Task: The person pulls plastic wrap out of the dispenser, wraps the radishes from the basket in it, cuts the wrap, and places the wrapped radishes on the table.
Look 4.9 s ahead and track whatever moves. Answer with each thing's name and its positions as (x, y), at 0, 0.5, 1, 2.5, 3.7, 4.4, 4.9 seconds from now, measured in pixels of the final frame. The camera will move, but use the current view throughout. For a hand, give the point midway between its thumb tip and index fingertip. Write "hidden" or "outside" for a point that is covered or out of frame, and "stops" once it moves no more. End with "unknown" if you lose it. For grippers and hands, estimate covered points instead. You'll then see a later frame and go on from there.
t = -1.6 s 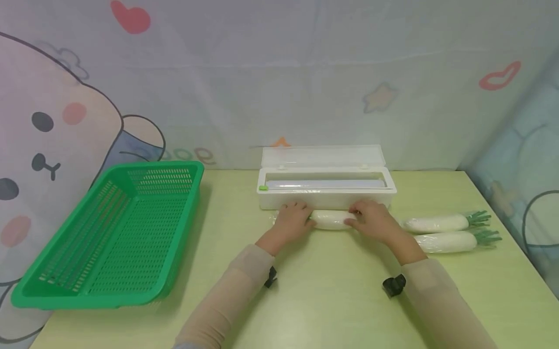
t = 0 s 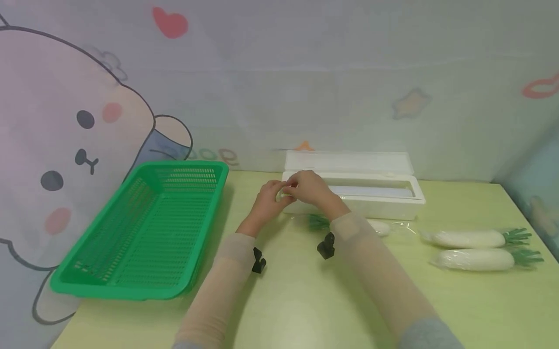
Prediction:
sheet of clear plastic wrap: (383, 223) (383, 223) (383, 223) (383, 223) (365, 216) (364, 221) (364, 224)
left hand: (290, 189) (288, 190) (289, 190) (293, 192) (292, 205) (290, 219) (292, 222)
right hand: (282, 188) (285, 191) (297, 191) (411, 194) (405, 204) (402, 229) (397, 233)

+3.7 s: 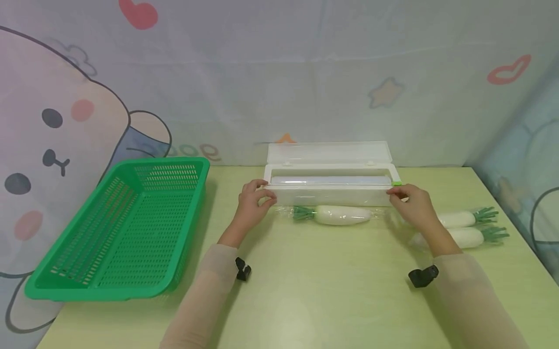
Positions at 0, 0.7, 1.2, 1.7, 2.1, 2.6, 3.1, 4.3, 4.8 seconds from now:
white radish with green leaves: (337, 215) (337, 215) (338, 215) (339, 211) (338, 210) (339, 212) (332, 215) (329, 251) (327, 246)
sheet of clear plastic wrap: (335, 207) (334, 212) (336, 214) (337, 211) (336, 210) (336, 212) (335, 218) (337, 255) (328, 249)
left hand: (275, 198) (274, 213) (276, 216) (280, 208) (285, 205) (282, 212) (272, 189) (270, 209) (270, 230)
right hand: (382, 193) (379, 216) (375, 220) (371, 216) (369, 204) (366, 214) (363, 229) (356, 259) (356, 235)

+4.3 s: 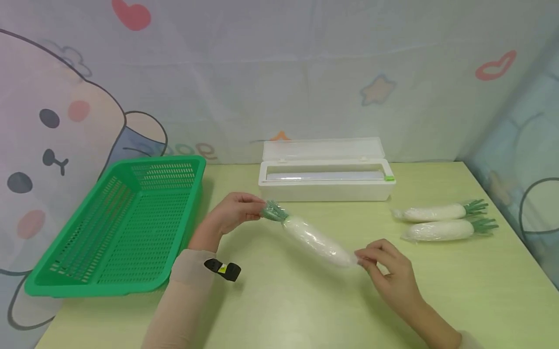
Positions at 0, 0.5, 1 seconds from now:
left hand: (265, 206) (266, 226) (269, 232)
right hand: (348, 252) (349, 229) (345, 237)

